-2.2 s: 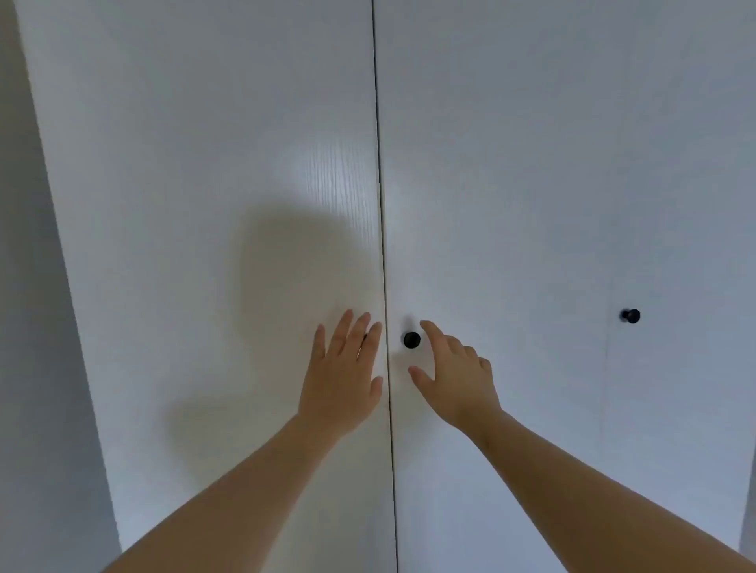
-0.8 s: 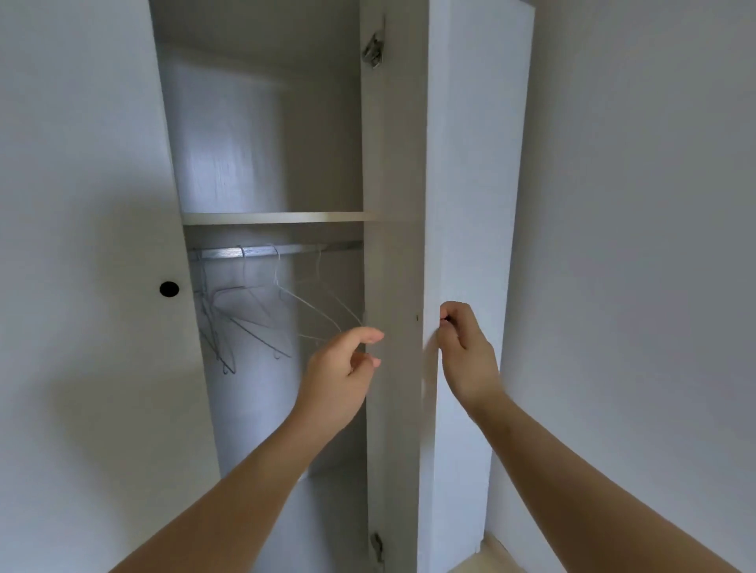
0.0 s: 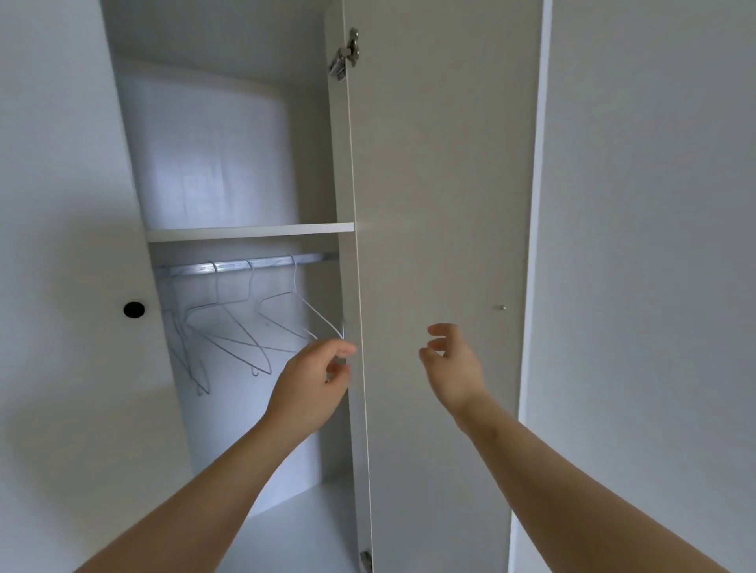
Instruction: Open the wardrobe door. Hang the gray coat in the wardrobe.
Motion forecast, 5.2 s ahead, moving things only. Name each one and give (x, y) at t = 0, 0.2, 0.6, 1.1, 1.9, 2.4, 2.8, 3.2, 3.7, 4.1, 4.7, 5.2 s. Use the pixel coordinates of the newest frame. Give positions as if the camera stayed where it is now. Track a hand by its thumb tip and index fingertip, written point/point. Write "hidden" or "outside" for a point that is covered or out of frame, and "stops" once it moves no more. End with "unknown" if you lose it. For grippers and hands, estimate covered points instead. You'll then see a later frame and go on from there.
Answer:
white wardrobe door (left-hinged): (71, 295) (71, 295) (71, 295) outside hidden hidden hidden hidden hidden hidden hidden hidden
left hand: (342, 363)/(356, 349) (260, 352)/(276, 341) (126, 318)/(129, 297) (127, 318)/(131, 309) outside unknown
right hand: (426, 346)/(425, 325) (350, 341)/(346, 328) (214, 335)/(208, 327) (196, 350)/(188, 344) outside outside outside outside unknown

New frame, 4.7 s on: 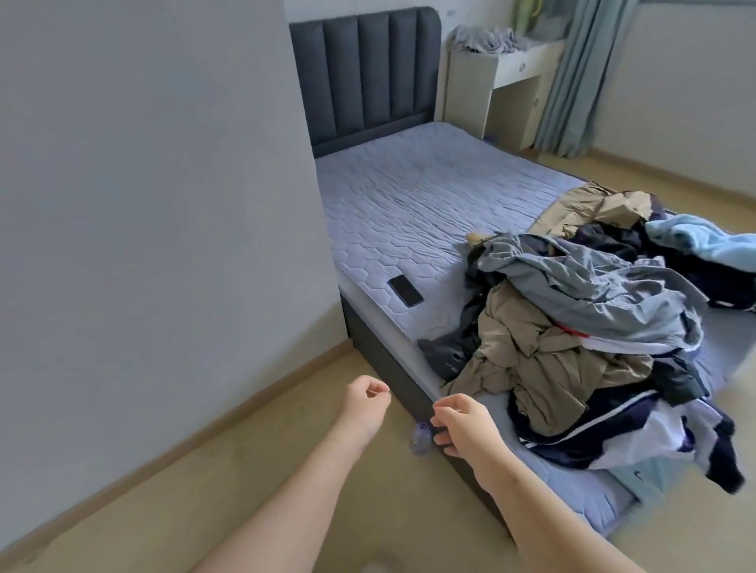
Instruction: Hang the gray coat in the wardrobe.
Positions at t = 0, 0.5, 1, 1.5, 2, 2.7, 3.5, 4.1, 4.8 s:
gray coat: (597, 289) (597, 289) (597, 289) (597, 289) (609, 278) (531, 251) (469, 154) (453, 148) (441, 167)
left hand: (382, 394)/(389, 393) (507, 350)/(516, 349) (566, 311)/(575, 310) (563, 302)/(566, 300) (531, 296)/(539, 294) (500, 209)/(513, 203) outside (444, 23)/(454, 7) outside
right hand: (442, 413)/(430, 409) (561, 381)/(550, 375) (613, 329)/(601, 327) (594, 311)/(584, 308) (586, 294)/(570, 293) (558, 177)/(561, 157) (516, 45)/(511, 49) outside outside

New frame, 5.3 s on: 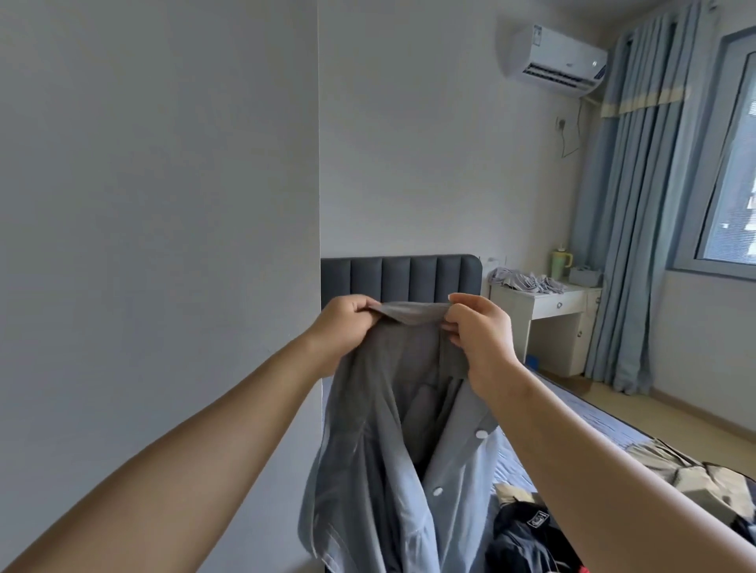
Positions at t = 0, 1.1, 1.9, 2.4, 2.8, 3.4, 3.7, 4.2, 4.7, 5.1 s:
gray coat: (402, 449) (383, 462) (353, 471) (381, 451) (387, 435) (394, 478) (389, 478) (345, 501) (290, 483) outside
left hand: (378, 308)/(393, 312) (340, 334)/(337, 344) (386, 287)/(387, 307) (305, 293)/(297, 298) (284, 262)/(292, 264) (329, 274)/(312, 283) (361, 382)/(367, 314) (353, 417)/(362, 332) (285, 305)/(305, 305) (125, 346)/(142, 367)
right hand: (448, 315)/(445, 295) (458, 283)/(456, 305) (392, 397)/(387, 387) (460, 296)/(448, 298) (473, 277)/(458, 279) (433, 290)/(427, 286) (411, 287)/(401, 284) (373, 292)/(364, 293) (346, 299)/(344, 292) (206, 381)/(194, 405)

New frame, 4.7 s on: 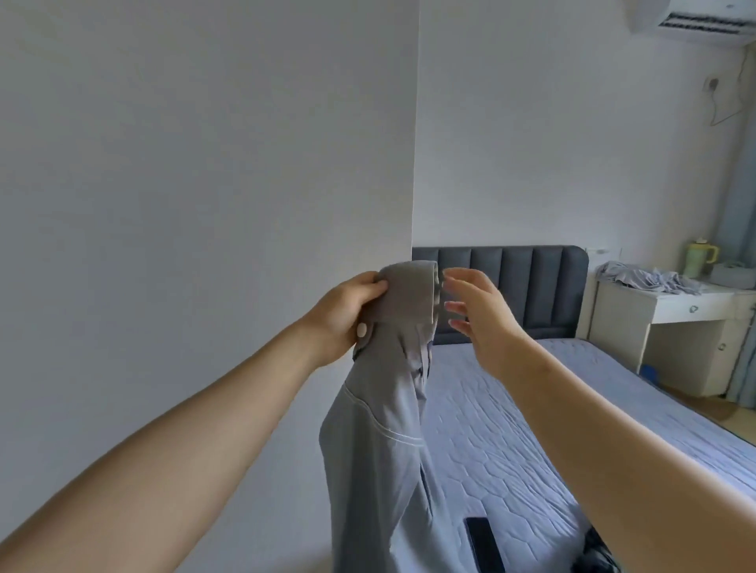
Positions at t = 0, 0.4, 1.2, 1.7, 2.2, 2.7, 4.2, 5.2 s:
gray coat: (384, 437) (299, 490) hidden hidden hidden hidden hidden hidden
left hand: (385, 284)/(402, 285) (271, 306)/(281, 324) unknown
right hand: (439, 281)/(438, 275) (321, 342)/(313, 359) unknown

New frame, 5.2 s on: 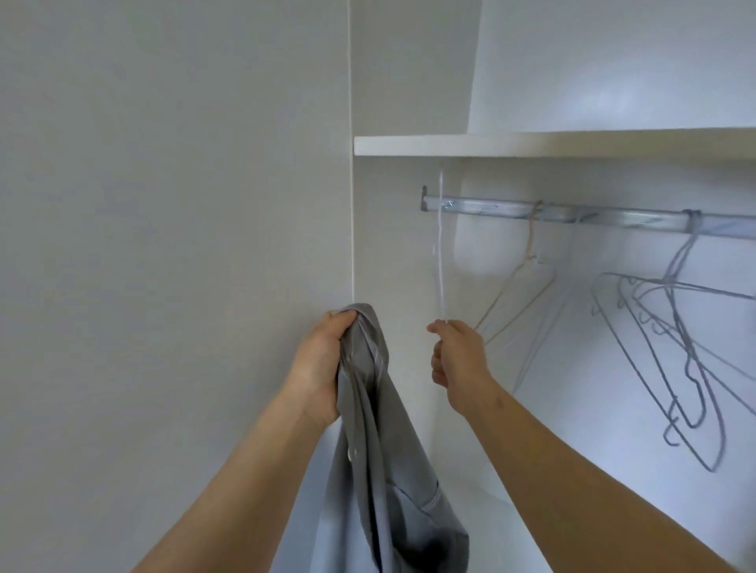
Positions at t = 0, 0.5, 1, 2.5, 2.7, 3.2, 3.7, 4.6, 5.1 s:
gray coat: (384, 461) outside outside outside hidden hidden hidden hidden hidden
white clothes hanger: (441, 278) (481, 454) outside hidden outside hidden hidden hidden hidden
left hand: (357, 312)/(369, 318) (423, 376)/(435, 389) outside (720, 547)/outside unknown
right hand: (432, 330)/(431, 333) (569, 563)/outside unknown

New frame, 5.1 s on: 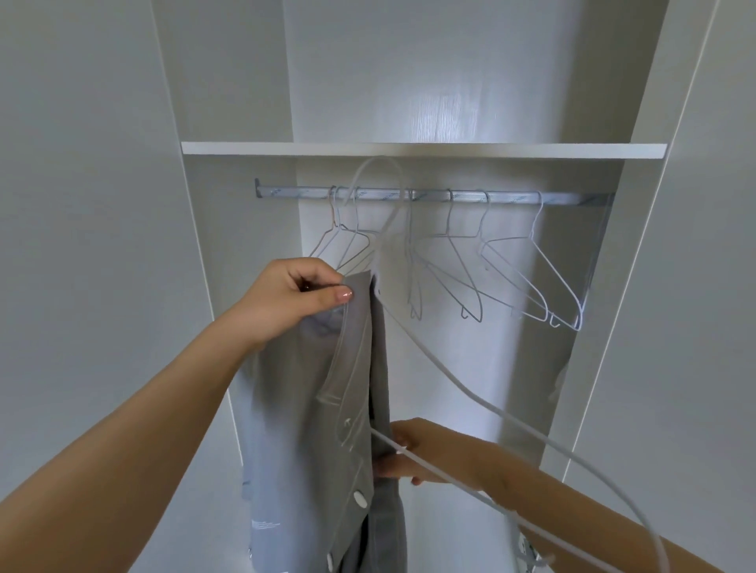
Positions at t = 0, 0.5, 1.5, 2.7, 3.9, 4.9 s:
gray coat: (325, 437) (347, 443) (355, 445) (416, 451) (371, 424) (368, 425)
white clothes hanger: (384, 354) (353, 359) (354, 323) (435, 346) (360, 314) (346, 307)
left hand: (344, 295)/(348, 291) (303, 309)/(304, 310) (316, 305)/(306, 309) (371, 325)/(382, 319) (314, 287)/(297, 299) (302, 276)/(291, 293)
right hand: (367, 462)/(364, 456) (443, 410)/(442, 423) (470, 309)/(462, 319) (469, 302)/(485, 346) (492, 334)/(484, 350) (526, 324)/(510, 358)

